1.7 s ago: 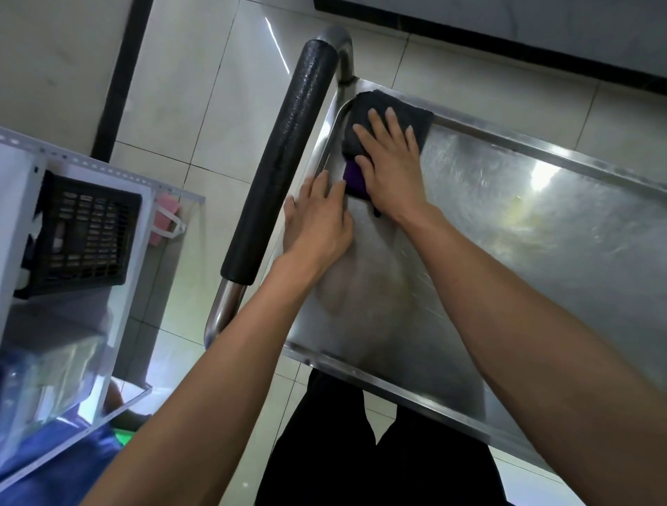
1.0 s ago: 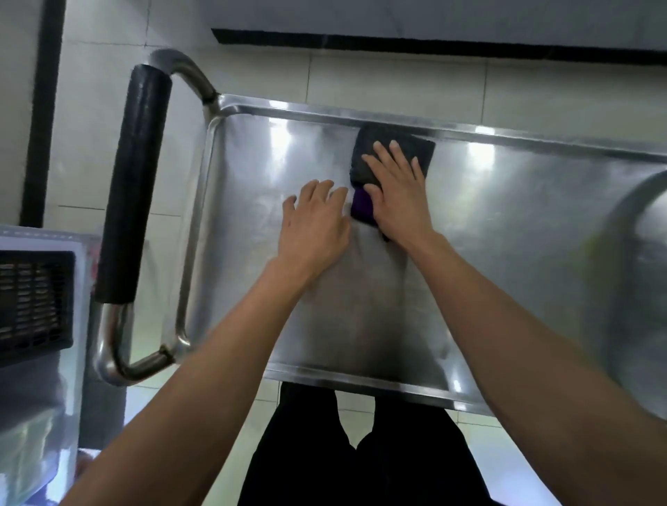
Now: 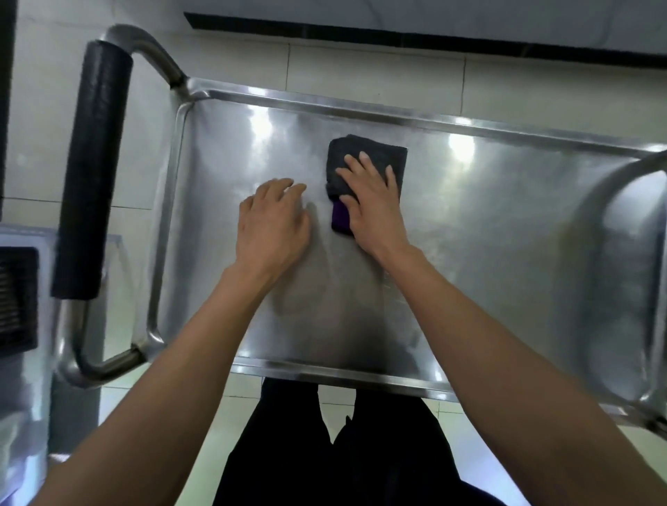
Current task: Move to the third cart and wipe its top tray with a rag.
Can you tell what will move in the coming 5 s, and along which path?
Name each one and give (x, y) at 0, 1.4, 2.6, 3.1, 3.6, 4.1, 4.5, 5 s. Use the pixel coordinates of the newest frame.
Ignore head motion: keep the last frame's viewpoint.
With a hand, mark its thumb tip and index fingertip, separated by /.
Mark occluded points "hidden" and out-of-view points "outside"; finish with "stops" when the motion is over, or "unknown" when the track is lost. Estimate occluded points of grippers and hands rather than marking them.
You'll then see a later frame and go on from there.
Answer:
dark grey and purple rag: (366, 183) (333, 203) (298, 233) (197, 209) (232, 235) (356, 256) (410, 276) (341, 285)
left hand: (300, 208)/(298, 186) (290, 234)/(288, 212) (231, 260)/(223, 233) (173, 271)/(156, 238) (197, 277)/(181, 241) (315, 290)/(311, 265) (350, 310)/(349, 282) (270, 314)/(264, 285)
right hand: (347, 193)/(339, 166) (322, 212)/(314, 185) (287, 243)/(281, 210) (186, 223)/(172, 195) (221, 247)/(209, 218) (345, 267)/(337, 237) (403, 289)/(394, 258) (334, 301)/(320, 267)

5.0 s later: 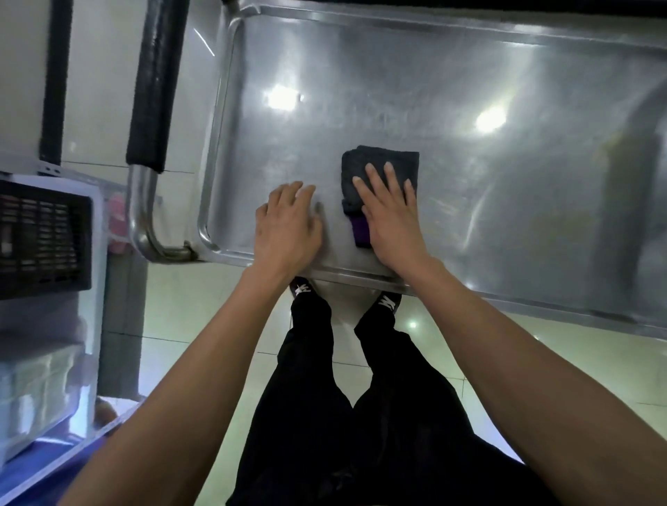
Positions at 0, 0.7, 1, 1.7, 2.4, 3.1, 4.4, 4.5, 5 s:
dark grey and purple rag: (379, 193) (241, 164) (254, 183) (428, 218) (369, 239) (233, 214) (472, 247) (475, 239) (496, 153)
left hand: (313, 210)/(307, 187) (216, 201)/(196, 172) (227, 208)/(206, 178) (377, 245)/(370, 222) (319, 265)/(311, 246) (217, 270)/(203, 238) (435, 261)/(433, 238) (438, 252)/(434, 227) (447, 155)/(441, 136)
right hand: (372, 211)/(360, 174) (233, 185)/(218, 151) (249, 200)/(232, 168) (414, 236)/(411, 199) (355, 260)/(351, 223) (225, 238)/(212, 204) (461, 266)/(460, 229) (465, 259)/(463, 221) (487, 173)/(485, 131)

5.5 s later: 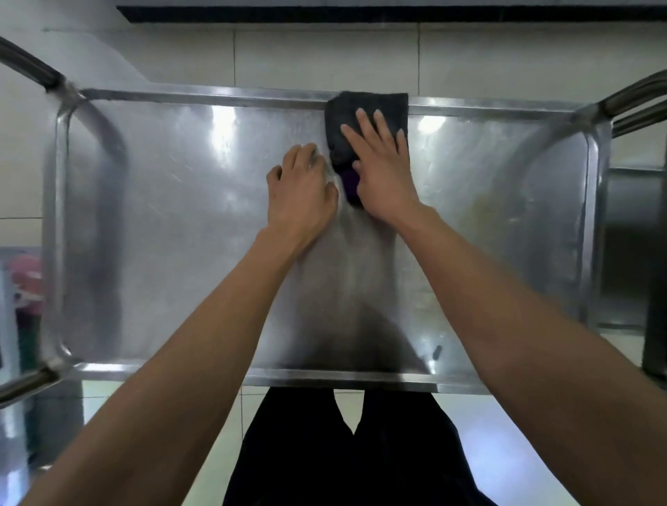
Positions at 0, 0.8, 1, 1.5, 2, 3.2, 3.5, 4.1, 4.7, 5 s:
dark grey and purple rag: (367, 144) (493, 148) (547, 151) (556, 201) (473, 205) (433, 227) (520, 233) (554, 282) (481, 276) (393, 263)
left hand: (325, 184)/(316, 166) (436, 179)/(430, 153) (452, 183)/(443, 163) (451, 189)/(447, 164) (365, 229)/(361, 197) (376, 272)/(371, 252) (438, 278)/(432, 256) (443, 279)/(437, 261) (381, 282)/(380, 255) (311, 290)/(315, 259)
right hand: (361, 165)/(349, 121) (478, 166)/(480, 128) (529, 166)/(536, 126) (536, 215)/(542, 179) (456, 221)/(457, 185) (422, 244)/(417, 209) (505, 248)/(507, 212) (533, 296)/(539, 263) (463, 292)/(466, 259) (381, 283)/(377, 247)

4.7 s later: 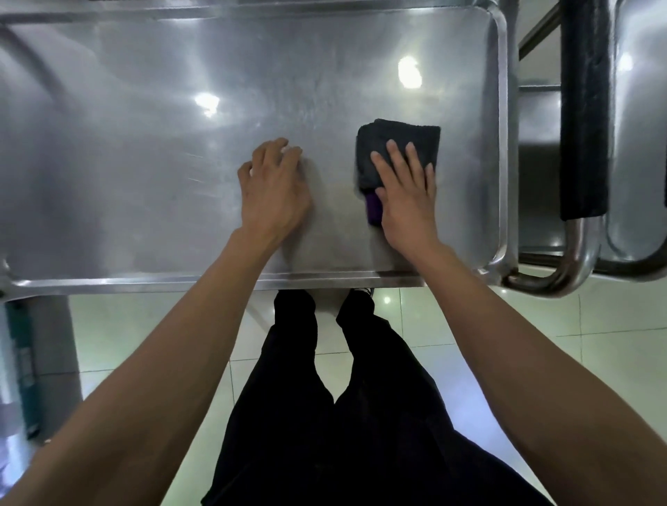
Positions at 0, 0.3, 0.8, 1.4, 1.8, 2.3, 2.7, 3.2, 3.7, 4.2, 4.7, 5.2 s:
dark grey and purple rag: (397, 168) (311, 163) (256, 167) (364, 201) (469, 218) (458, 244) (359, 241) (256, 228) (348, 223) (458, 231) (467, 228) (465, 99)
left hand: (293, 176)/(294, 154) (230, 192)/(234, 165) (205, 201)/(212, 183) (296, 245)/(296, 222) (385, 258)/(385, 232) (354, 260)/(356, 238) (280, 254)/(281, 232) (196, 234)/(205, 211) (263, 221)/(272, 197) (400, 199)/(408, 177) (413, 147)/(417, 127) (414, 151)/(411, 101)
right hand: (383, 188)/(381, 152) (302, 186)/(292, 147) (250, 190)/(237, 152) (354, 220)/(348, 185) (453, 231)/(456, 195) (441, 259)/(442, 226) (345, 262)/(344, 226) (255, 258)/(238, 215) (347, 242)/(336, 210) (450, 255)/(445, 220) (450, 241)/(451, 213) (453, 106)/(449, 76)

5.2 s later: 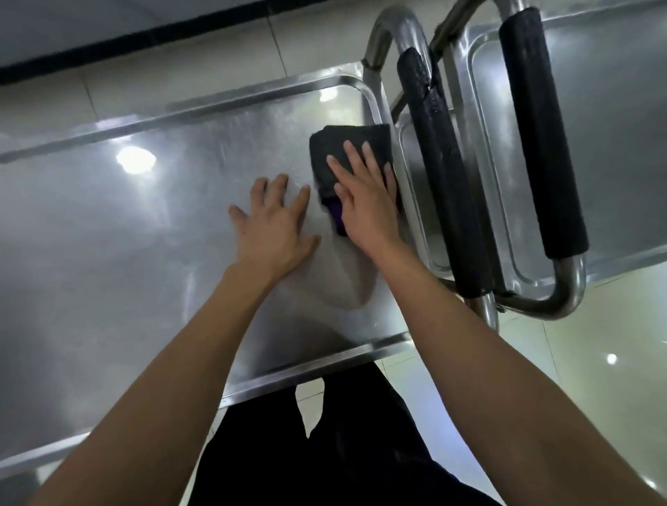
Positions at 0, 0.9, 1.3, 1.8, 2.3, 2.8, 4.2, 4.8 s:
dark grey and purple rag: (352, 175) (355, 250) (361, 312) (308, 203) (265, 121) (303, 262) (229, 178) (220, 190)
left hand: (317, 235)/(302, 186) (308, 244)/(281, 191) (308, 245)/(283, 190) (264, 234)/(251, 201) (252, 253)/(236, 200) (239, 257)/(240, 215) (199, 253)/(182, 223) (202, 286)/(180, 222)
right hand: (343, 184)/(332, 157) (342, 266)/(337, 234) (353, 331)/(347, 296) (297, 219)/(293, 184) (253, 140)/(246, 102) (291, 279)/(290, 242) (216, 199)/(212, 159) (208, 210)/(206, 170)

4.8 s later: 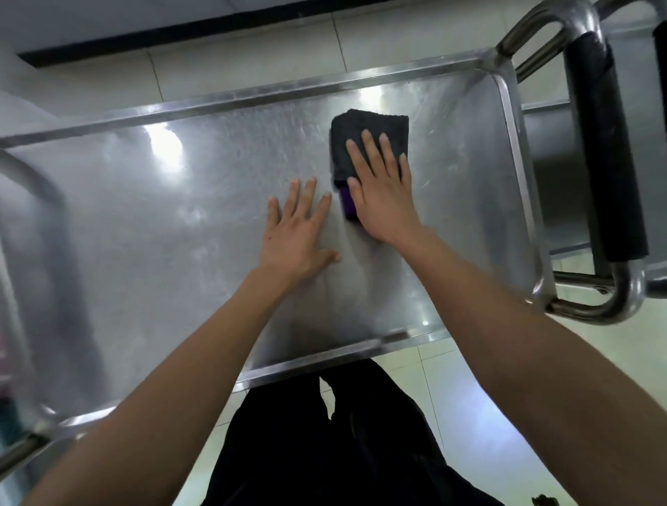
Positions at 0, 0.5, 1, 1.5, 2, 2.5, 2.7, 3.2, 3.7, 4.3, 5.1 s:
dark grey and purple rag: (369, 161) (398, 305) (374, 286) (309, 150) (301, 148) (341, 306) (349, 335) (300, 278) (229, 126) (246, 210) (252, 340)
left hand: (339, 250)/(325, 189) (335, 287)/(334, 259) (313, 269)/(310, 241) (271, 242)/(278, 218) (261, 247)/(272, 219) (272, 294)/(275, 273) (268, 304)/(270, 281) (226, 265)/(228, 241) (198, 234)/(194, 212) (184, 256)/(178, 226) (177, 317)/(172, 290)
right hand: (355, 179)/(357, 141) (386, 324)/(385, 289) (360, 302)/(359, 266) (293, 167)/(293, 127) (286, 166)/(285, 125) (326, 328)/(326, 290) (336, 356)/(335, 318) (284, 297)/(283, 258) (210, 148)/(211, 103) (230, 229)/(229, 189) (236, 360)/(233, 320)

